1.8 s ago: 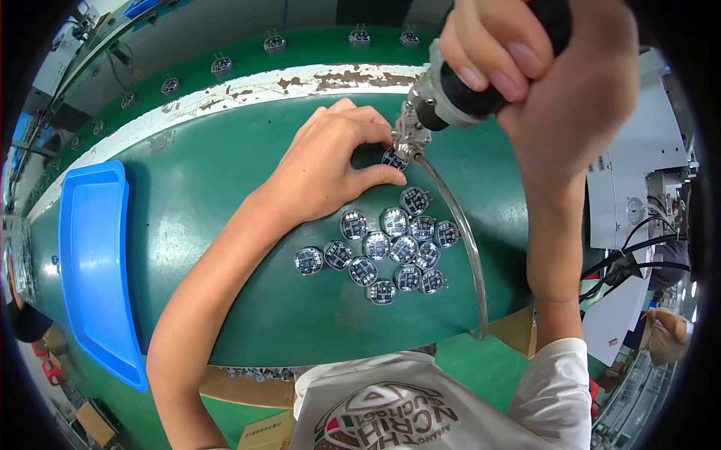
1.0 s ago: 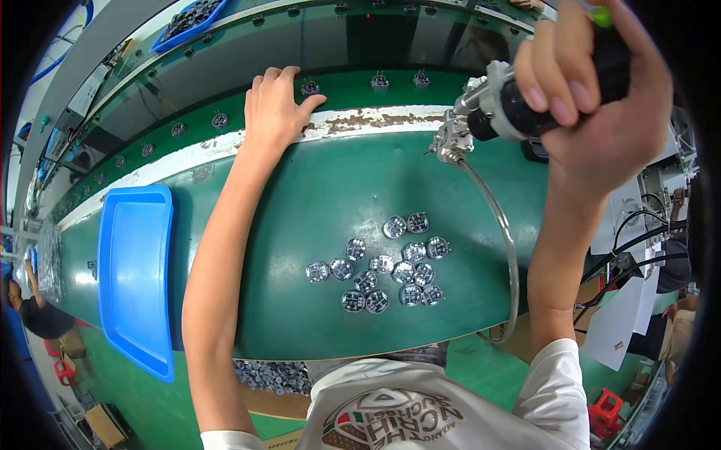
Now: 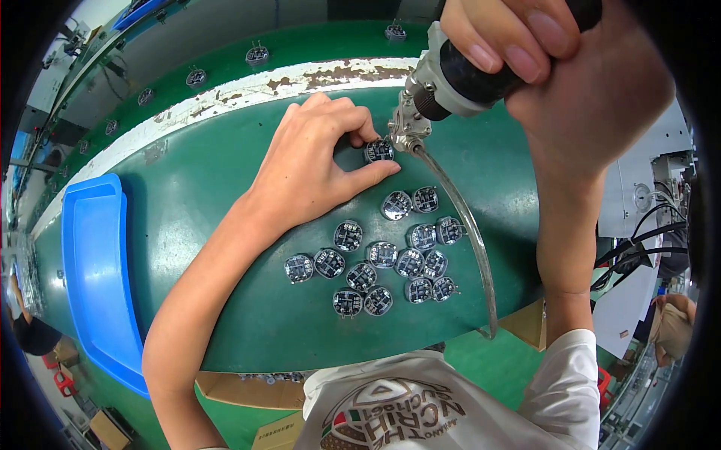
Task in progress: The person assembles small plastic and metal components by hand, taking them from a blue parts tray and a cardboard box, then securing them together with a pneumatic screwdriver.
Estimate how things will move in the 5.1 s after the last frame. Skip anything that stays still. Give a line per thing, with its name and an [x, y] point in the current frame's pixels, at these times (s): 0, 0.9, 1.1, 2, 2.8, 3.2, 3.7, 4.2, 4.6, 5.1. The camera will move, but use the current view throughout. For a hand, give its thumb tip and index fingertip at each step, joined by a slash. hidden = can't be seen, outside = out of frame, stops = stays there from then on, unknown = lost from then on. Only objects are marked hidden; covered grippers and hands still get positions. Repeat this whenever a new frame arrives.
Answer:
pneumatic screwdriver: [467, 73] [517, 64] [558, 62] [483, 71] [456, 69] [602, 101] [482, 82] [467, 81] [454, 82] [514, 73]
round plug component with circuit board: [379, 151] [382, 148] [377, 149] [378, 147] [380, 147] [376, 153] [383, 163] stops
left hand: [383, 169]/[358, 147] [377, 150]/[369, 140] [358, 154]/[345, 142] [378, 163]/[367, 138] [381, 165]/[363, 138] [384, 173]/[378, 139] [385, 185]/[374, 153] [385, 185]/[370, 155] [385, 185]/[369, 153] [384, 190]/[374, 156]

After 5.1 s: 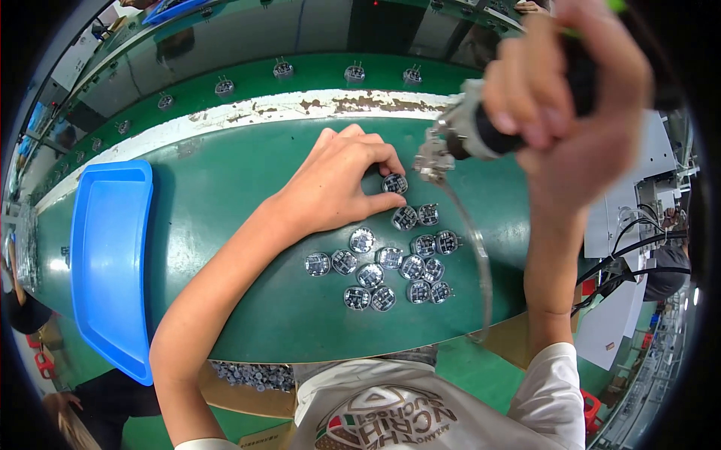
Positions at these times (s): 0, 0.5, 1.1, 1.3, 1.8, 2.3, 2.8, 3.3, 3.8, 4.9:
pneumatic screwdriver: [496, 121] [550, 109] [499, 124] [487, 121] [471, 120] [458, 118] [506, 128] [463, 126] [461, 125] [450, 118]
round plug component with circuit board: [394, 184] [396, 214] stops
round plug component with circuit board: [355, 73] [355, 73] [399, 175] stops
left hand: [393, 206]/[387, 177] [366, 80]/[353, 62] [393, 192]/[377, 171] [396, 192]/[379, 173] [395, 192]/[378, 173] [395, 192]/[380, 172] [396, 197]/[394, 161] stops

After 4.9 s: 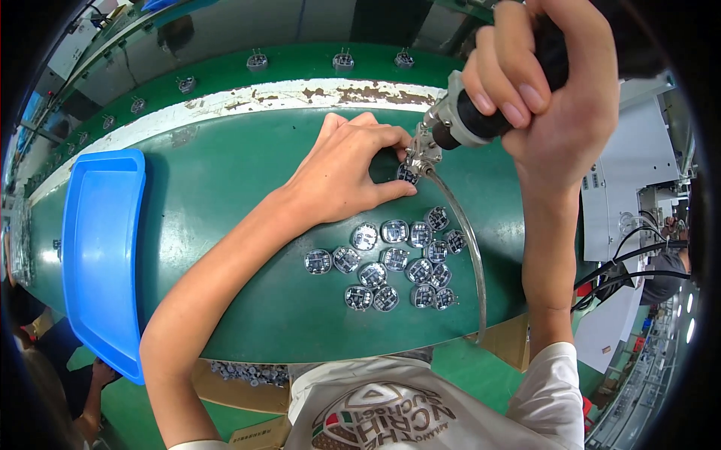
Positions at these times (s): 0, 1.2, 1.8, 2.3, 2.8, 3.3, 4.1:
pneumatic screwdriver: [475, 112] [631, 247] [608, 236] [604, 238] [635, 202] [602, 163] [545, 257]
bunch of round plug components: [394, 263] [260, 253] [220, 378] hidden hidden hidden hidden
left hand: [404, 191]/[404, 152] [326, 253]/[305, 209] [226, 384]/[208, 374] [283, 325]/[266, 289] [201, 334]/[193, 324] [296, 73]/[279, 67] [411, 261]/[412, 231]
right hand: outside/[535, 19] [677, 193]/[663, 179] [672, 194]/[654, 197] [679, 202]/[663, 205] [660, 144]/[627, 131] [609, 139]/[576, 132] unknown

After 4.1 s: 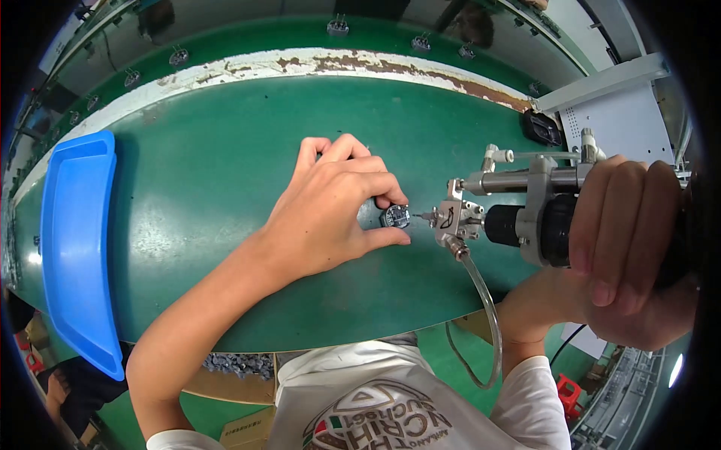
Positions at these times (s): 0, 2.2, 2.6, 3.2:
pneumatic screwdriver: [558, 225] hidden [499, 209] [626, 276]
round plug component with circuit board: [395, 216] [393, 214] [387, 222] [434, 253]
round plug component with circuit board: hidden [230, 51] [230, 51] [253, 36]
left hand: [393, 240]/[393, 208] [388, 230]/[394, 200] [394, 231]/[393, 197] [262, 39]/[258, 17]

